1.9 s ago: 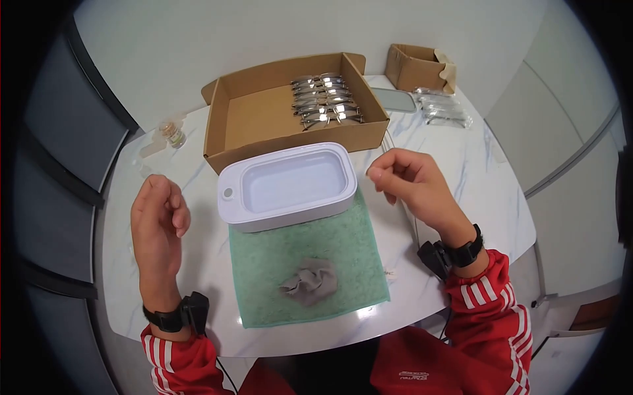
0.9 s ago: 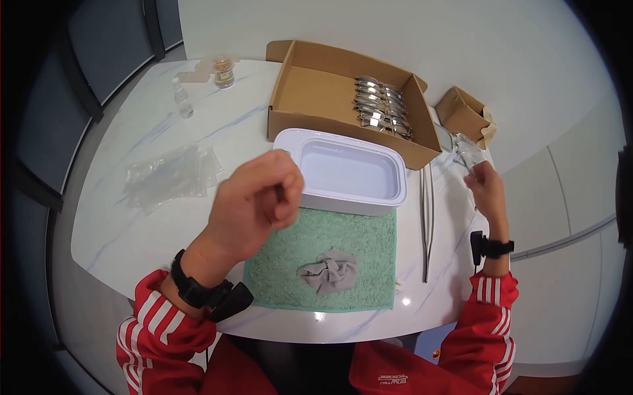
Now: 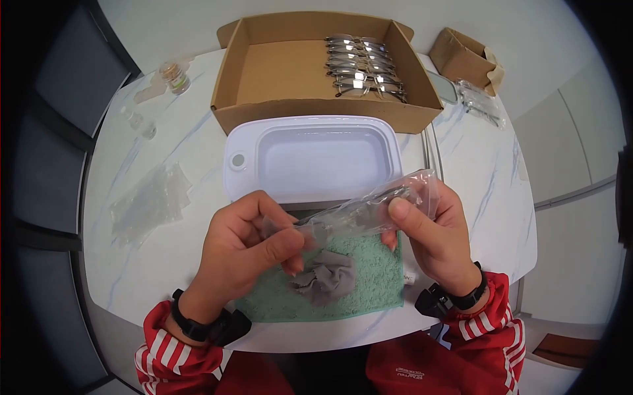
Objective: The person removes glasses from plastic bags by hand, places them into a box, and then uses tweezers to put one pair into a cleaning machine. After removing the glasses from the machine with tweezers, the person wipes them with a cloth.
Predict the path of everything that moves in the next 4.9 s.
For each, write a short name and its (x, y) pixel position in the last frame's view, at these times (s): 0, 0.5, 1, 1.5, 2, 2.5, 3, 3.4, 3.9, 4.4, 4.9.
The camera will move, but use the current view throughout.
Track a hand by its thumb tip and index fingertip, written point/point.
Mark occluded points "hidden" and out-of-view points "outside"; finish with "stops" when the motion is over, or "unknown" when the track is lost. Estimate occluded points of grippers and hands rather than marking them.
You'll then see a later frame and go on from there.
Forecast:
thin metal-framed glasses: (354, 214) (358, 221) (349, 246) (337, 240) (347, 244) (399, 204) (376, 227) (355, 252) (439, 163) (356, 88) (355, 90)
clear plastic bag: (354, 214) (361, 224) (347, 248) (343, 240) (344, 244) (345, 223) (326, 247) (327, 265) (310, 265) (301, 268) (301, 269)
left hand: (295, 237)/(286, 231) (310, 247)/(321, 228) (326, 260)/(326, 239) (310, 244)/(318, 233) (319, 247)/(325, 241) (301, 234)/(306, 233) (320, 263)/(327, 249) (325, 272)/(328, 259) (311, 269)/(316, 268) (312, 265)/(314, 269) (313, 272)/(313, 275)
right hand: (393, 209)/(390, 198) (382, 229)/(381, 213) (353, 255)/(361, 233) (383, 252)/(382, 212) (394, 235)/(392, 225) (452, 180)/(445, 170) (426, 206)/(421, 192) (406, 258)/(402, 217) (455, 176)/(462, 163) (371, 86)/(374, 81) (383, 100)/(378, 95)

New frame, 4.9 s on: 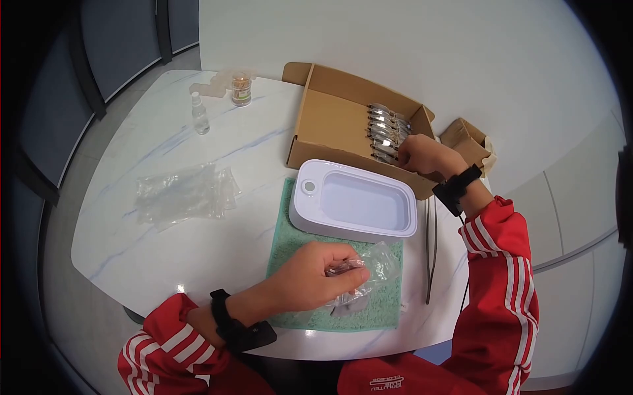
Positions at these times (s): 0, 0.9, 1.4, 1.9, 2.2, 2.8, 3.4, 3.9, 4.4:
clear plastic bag: (366, 270) (368, 284) (346, 268) (229, 194) (179, 190) (199, 190) (207, 190) (218, 190) (218, 190)
left hand: (366, 276)/(359, 282) (360, 288)/(356, 286) (307, 263)/(308, 269) (170, 191)/(180, 204) (136, 181)/(136, 190) (216, 202)/(178, 203) (263, 137)/(255, 157) (233, 141)/(238, 157) (293, 172)/(298, 195)
right hand: (407, 170)/(403, 165) (396, 292)/(401, 284) (401, 278)/(401, 275) (395, 277)/(396, 277) (396, 281)/(395, 278) (398, 276)/(395, 273) (466, 216)/(464, 216) (473, 202)/(477, 195) (477, 207)/(481, 206)

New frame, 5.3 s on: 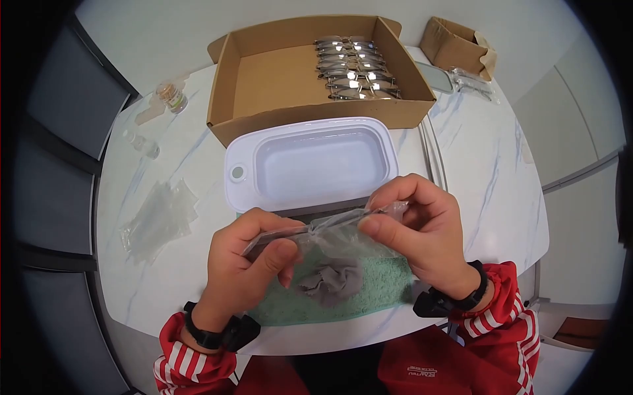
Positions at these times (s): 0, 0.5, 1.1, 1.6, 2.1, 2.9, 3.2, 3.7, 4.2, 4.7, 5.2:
thin metal-framed glasses: (328, 226) (325, 231) (323, 239) (314, 233) (313, 236) (314, 242) (338, 215) (366, 236) (366, 236) (366, 237) (355, 261)
clear plastic bag: (331, 231) (327, 230) (324, 240) (321, 237) (317, 237) (312, 245) (326, 226) (343, 253) (334, 268) (324, 278) (320, 289)
left hand: (291, 244)/(298, 231) (280, 238)/(293, 230) (310, 255)/(307, 221) (292, 248)/(295, 238) (287, 249)/(289, 247) (299, 251)/(300, 240) (285, 239)/(295, 221) (319, 276)/(329, 252) (324, 280)/(332, 259) (324, 282)/(329, 262) (320, 290)/(324, 278)
right hand: (369, 225)/(374, 202) (388, 203)/(371, 208) (353, 249)/(350, 225) (379, 232)/(374, 198) (382, 228)/(381, 211) (373, 238)/(370, 223) (416, 205)/(411, 194) (418, 209)/(410, 203) (404, 218)/(398, 208) (400, 221)/(394, 208) (382, 272)/(386, 259)

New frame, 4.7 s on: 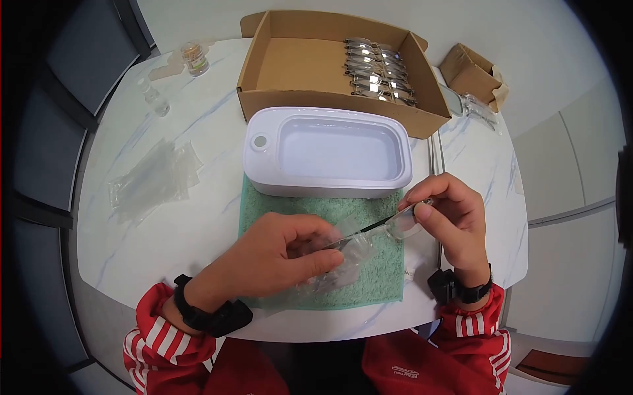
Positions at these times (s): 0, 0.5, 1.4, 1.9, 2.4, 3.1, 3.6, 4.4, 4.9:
thin metal-framed glasses: (381, 224) (369, 245) (297, 25) (294, 33) (305, 38) stops
clear plastic bag: (339, 258) (338, 265) (214, 226) (209, 226) (203, 246) (216, 295) (141, 182) (161, 174) (106, 208)
left hand: (335, 263)/(339, 245) (331, 270)/(333, 259) (213, 233)/(224, 237) (203, 236)/(212, 240) (209, 249)/(215, 249) (176, 261)/(191, 268) (104, 185)/(114, 195) (181, 173)/(150, 184) (157, 102)/(160, 157)
right hand: (416, 213)/(412, 201) (394, 258)/(401, 245) (309, 21)/(314, 16) (305, 29)/(305, 28) (207, 66)/(237, 63) (307, 270)/(322, 263) (400, 212)/(398, 204) (455, 175)/(450, 176) (470, 156)/(465, 156)

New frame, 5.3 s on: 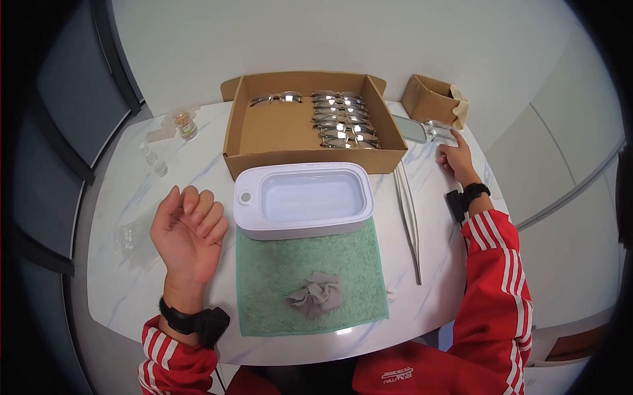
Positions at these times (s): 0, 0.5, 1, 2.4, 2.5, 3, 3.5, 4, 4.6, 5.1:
thin metal-framed glasses: (443, 137) (447, 153) (370, 240) (314, 261) (313, 259) (316, 259) (338, 242) (376, 220) (348, 245) (327, 263)
clear plastic bag: (443, 137) (447, 153) (375, 234) (318, 260) (316, 259) (317, 258) (327, 250) (344, 245) (309, 282) (301, 288)
left hand: (178, 186)/(185, 213) (198, 199)/(200, 225) (338, 284)/(341, 261) (311, 268)/(314, 251) (307, 266)/(310, 252) (306, 266)/(307, 256) (306, 266)/(308, 255) (301, 274)/(311, 272) (313, 283)/(319, 280) (309, 282)/(312, 289)
right hand: (441, 148)/(447, 134) (440, 155)/(448, 158) (351, 293)/(347, 267) (327, 274)/(323, 252) (326, 276)/(321, 250) (358, 242)/(354, 239) (379, 216)/(378, 218) (418, 190)/(415, 192) (380, 220)/(378, 221) (359, 263)/(358, 252)

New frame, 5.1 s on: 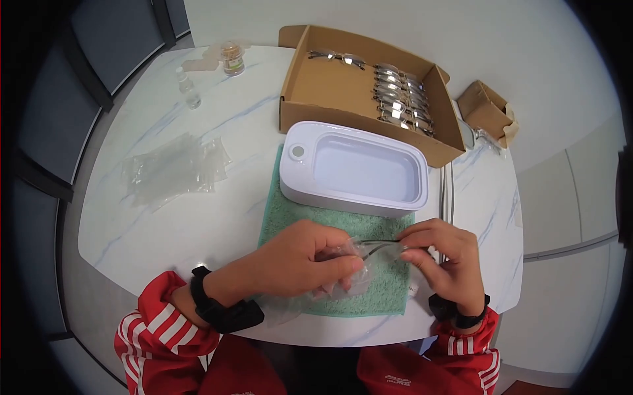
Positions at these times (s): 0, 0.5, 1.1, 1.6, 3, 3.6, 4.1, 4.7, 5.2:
thin metal-framed glasses: (374, 248) (356, 52) (339, 61) stops
clear plastic bag: (341, 271) (312, 260) (290, 249) (286, 261) (354, 237) (362, 230) (386, 214) (379, 214) (372, 215)
left hand: (356, 267)/(354, 273) (323, 246)/(338, 251) (295, 242)/(311, 251) (303, 249)/(312, 252) (284, 240)/(286, 218) (288, 198)/(290, 209) (336, 205)/(331, 209) (329, 189)/(330, 196) (328, 191)/(329, 191)
right hand: (409, 256)/(412, 245) (389, 56)/(398, 55) (340, 59)/(346, 56) (292, 135)/(305, 125) (407, 229)/(412, 233) (416, 220)/(417, 224) (435, 205)/(426, 212) (423, 208)/(418, 205) (410, 220)/(415, 219)

